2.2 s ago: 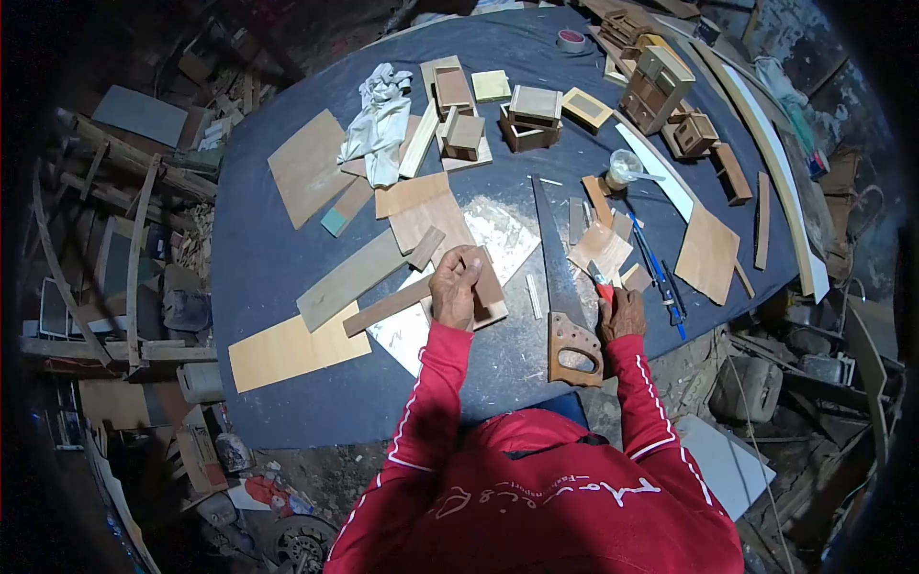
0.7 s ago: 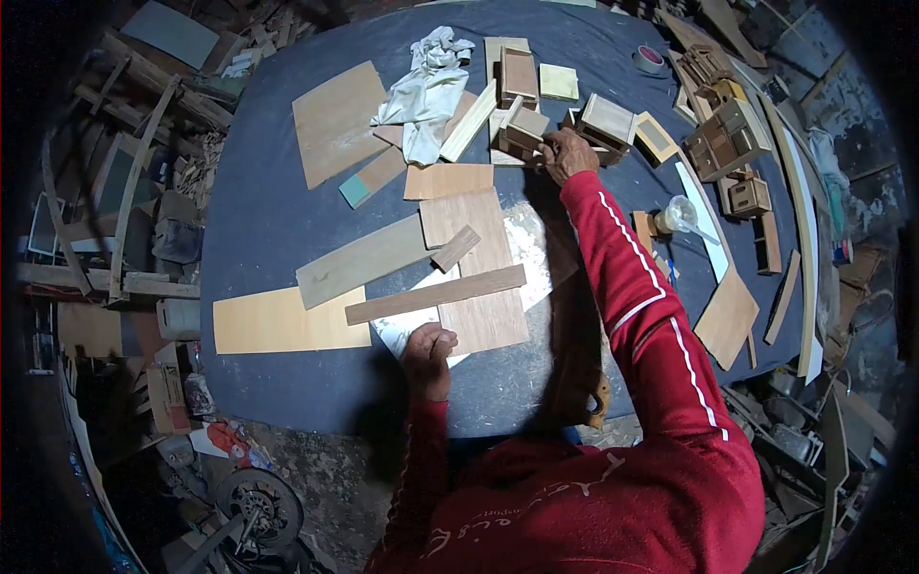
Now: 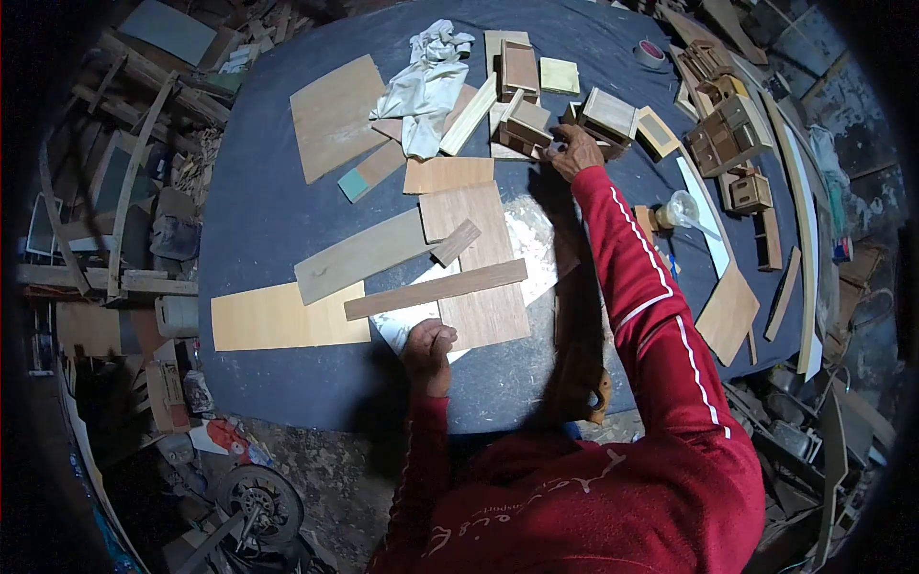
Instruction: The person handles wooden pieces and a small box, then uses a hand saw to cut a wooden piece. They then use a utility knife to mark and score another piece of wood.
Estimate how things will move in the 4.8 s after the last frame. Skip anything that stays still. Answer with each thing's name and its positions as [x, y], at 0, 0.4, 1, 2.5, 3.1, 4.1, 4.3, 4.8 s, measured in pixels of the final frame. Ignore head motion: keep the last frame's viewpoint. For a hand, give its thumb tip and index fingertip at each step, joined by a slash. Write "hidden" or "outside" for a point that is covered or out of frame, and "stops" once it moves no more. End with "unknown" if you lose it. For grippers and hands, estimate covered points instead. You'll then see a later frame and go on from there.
short brown wood piece: [531, 135] [533, 134] [558, 158] [591, 298] [618, 316] [651, 370] [650, 371] [643, 368]
small brown wood offcut: [455, 243] [455, 243] [455, 243] [557, 292] [576, 304] [618, 331] stops
left hand: [444, 334]/[439, 323] [445, 333]/[440, 324] [451, 325]/[443, 313] [552, 305]/[586, 261] [566, 302]/[567, 277] [630, 355]/[627, 321] [630, 356]/[627, 321] [625, 350]/[623, 317]
right hand: [546, 148]/[551, 130] [548, 143]/[551, 132] [571, 172]/[575, 166] [608, 291]/[606, 277] [628, 313]/[631, 304] [626, 378]/[648, 353] stops

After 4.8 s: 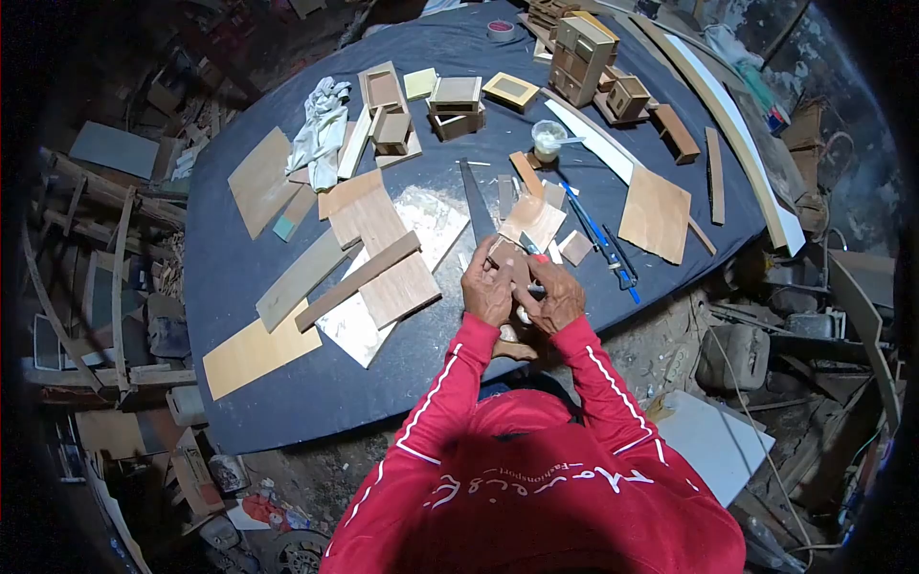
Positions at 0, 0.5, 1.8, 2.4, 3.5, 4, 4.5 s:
long dark brown wood strip: [359, 280] [359, 280] [359, 280] [359, 280] [380, 226] [424, 155] [426, 139]
short brown wood piece: [514, 263] [511, 266] [527, 280] [552, 224] stops
left hand: [510, 264]/[497, 236] [496, 259]/[487, 236] [519, 272]/[521, 250] [447, 267]/[435, 247] [380, 172]/[369, 170] [408, 146]/[412, 153] [410, 151]/[414, 148]
right hand: [519, 287]/[528, 260] [510, 289]/[520, 259] [539, 286]/[530, 282] [554, 240]/[569, 231] [460, 241]/[475, 224] [457, 177]/[467, 180] [460, 146]/[468, 146]

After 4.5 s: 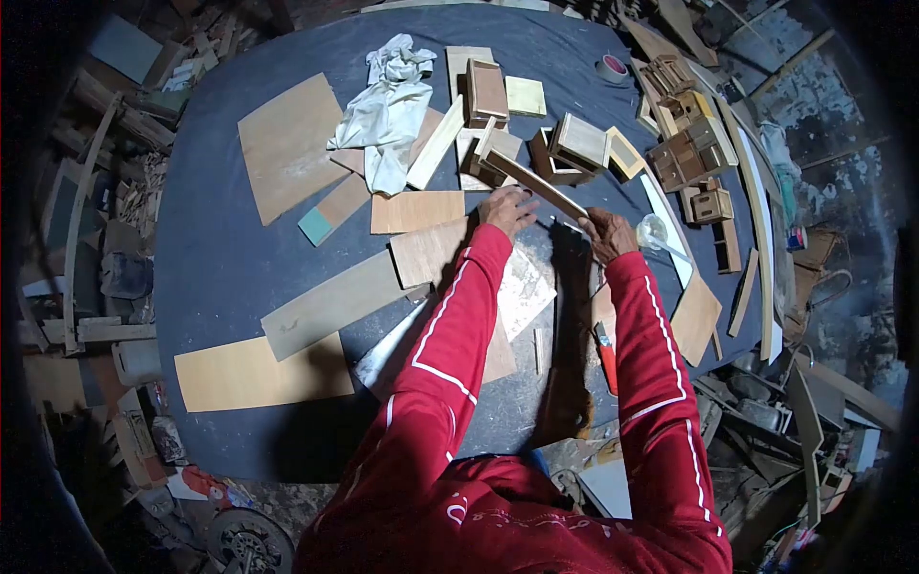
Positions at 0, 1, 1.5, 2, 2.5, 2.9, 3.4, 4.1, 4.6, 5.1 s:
long dark brown wood strip: [538, 185] [531, 178] [531, 178] [532, 178] [546, 202] [564, 250] [450, 327] [443, 322] [455, 334] [459, 339]
hand saw with wooden handle: [570, 337] [570, 337] [570, 337] [570, 337] [570, 337] [570, 337] [570, 337] [569, 352] [555, 396] [540, 411]
left hand: [519, 194]/[519, 187] [513, 177]/[514, 184] [508, 177]/[511, 180] [507, 177]/[510, 181] [518, 192]/[524, 198] [531, 195]/[541, 192] [496, 283]/[488, 284] [483, 287]/[481, 287] [496, 299]/[486, 272] [496, 302]/[495, 302]
right hand: [582, 219]/[585, 217] [580, 207]/[580, 202] [580, 207]/[581, 202] [578, 207]/[581, 203] [587, 251]/[590, 249] [558, 327]/[559, 305] [561, 455]/[575, 432] [580, 431]/[592, 429] [579, 477]/[585, 477] [573, 487]/[583, 469]

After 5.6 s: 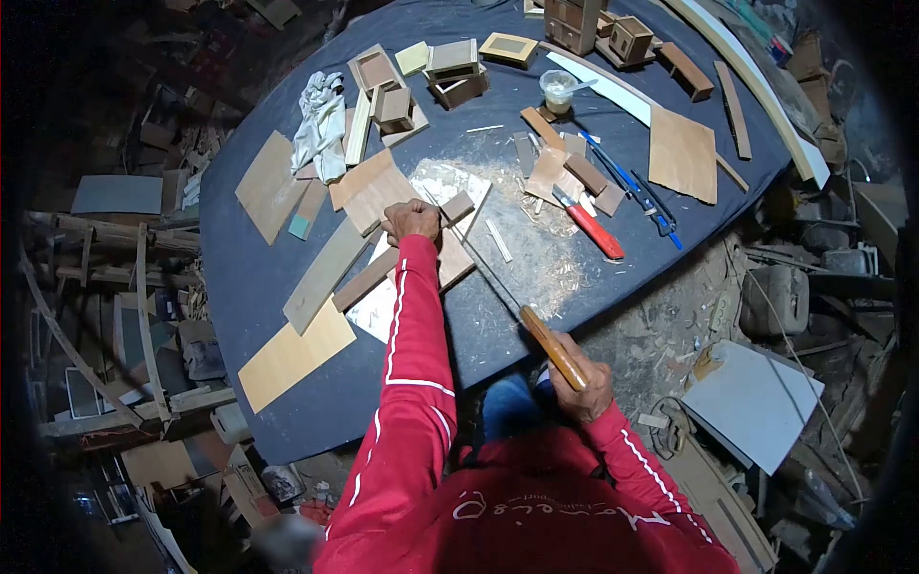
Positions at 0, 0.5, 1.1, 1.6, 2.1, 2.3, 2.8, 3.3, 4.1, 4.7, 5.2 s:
hand saw with wooden handle: [510, 297] [505, 294] [490, 278] [486, 271] [488, 274] [503, 293] [503, 294] [499, 292] [490, 280] [506, 304] [503, 296]
left hand: [427, 210]/[429, 213] [426, 210]/[429, 213] [434, 219]/[430, 215] [440, 226]/[430, 213] [433, 211]/[431, 212] [433, 212]/[431, 214] [432, 211]/[429, 213] [431, 214]/[430, 214] [440, 227]/[428, 213] stops
right hand: [553, 363]/[557, 333] [550, 361]/[550, 330] [529, 352]/[526, 315] [525, 342]/[523, 303] [529, 344]/[524, 306] [550, 363]/[540, 332] [547, 363]/[540, 329] [545, 366]/[537, 327] [530, 361]/[525, 318] [542, 376]/[537, 340] [540, 368]/[533, 333]

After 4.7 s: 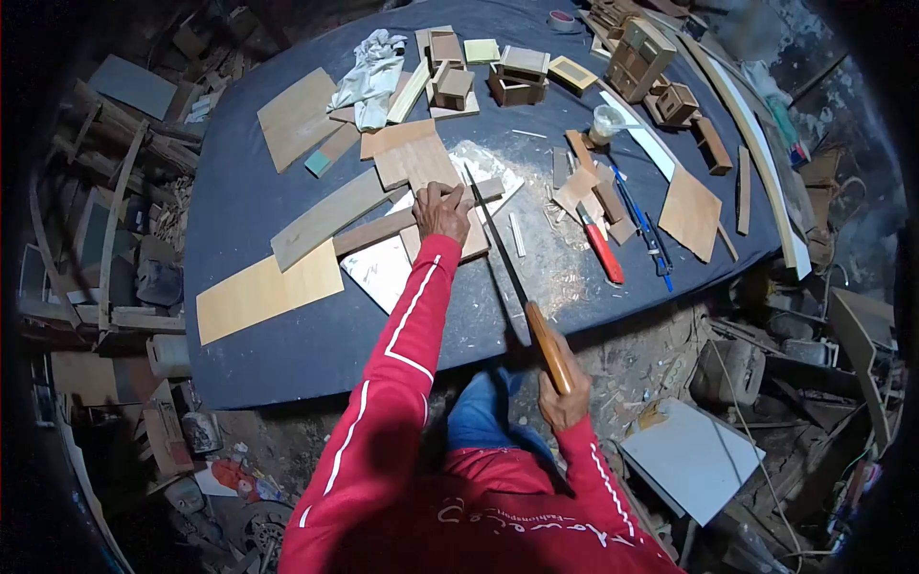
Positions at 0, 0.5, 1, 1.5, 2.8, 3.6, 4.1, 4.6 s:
hand saw with wooden handle: [521, 290] [520, 281] [523, 290] [520, 284] [525, 303] [506, 257] stops
right hand: [546, 364]/[555, 325] [545, 356]/[553, 318] [547, 371]/[555, 332] [547, 365]/[556, 326] [547, 373]/[555, 337] [533, 336]/[539, 300] stops

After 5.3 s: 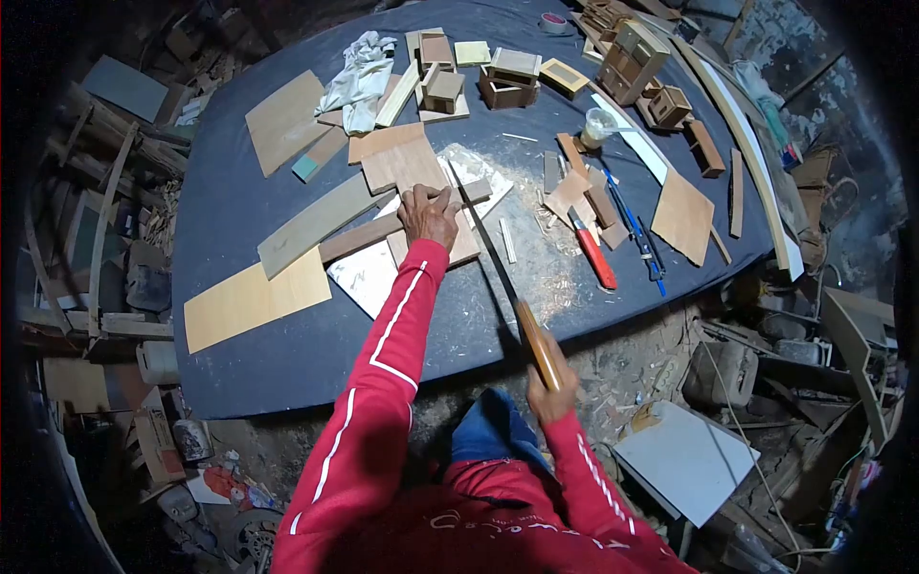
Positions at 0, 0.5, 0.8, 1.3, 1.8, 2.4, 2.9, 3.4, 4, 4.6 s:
hand saw with wooden handle: [510, 286] [499, 268] [520, 320] [521, 320] [523, 318] [511, 305] [509, 296] [500, 273] [491, 244] [510, 291]
right hand: [538, 365]/[544, 329] [526, 345]/[534, 308] [541, 388]/[551, 352] [542, 387]/[550, 349] [550, 393]/[555, 353] [534, 377]/[542, 341] [533, 370]/[538, 331] [530, 352]/[538, 311] [518, 328]/[527, 291] [540, 373]/[546, 332]

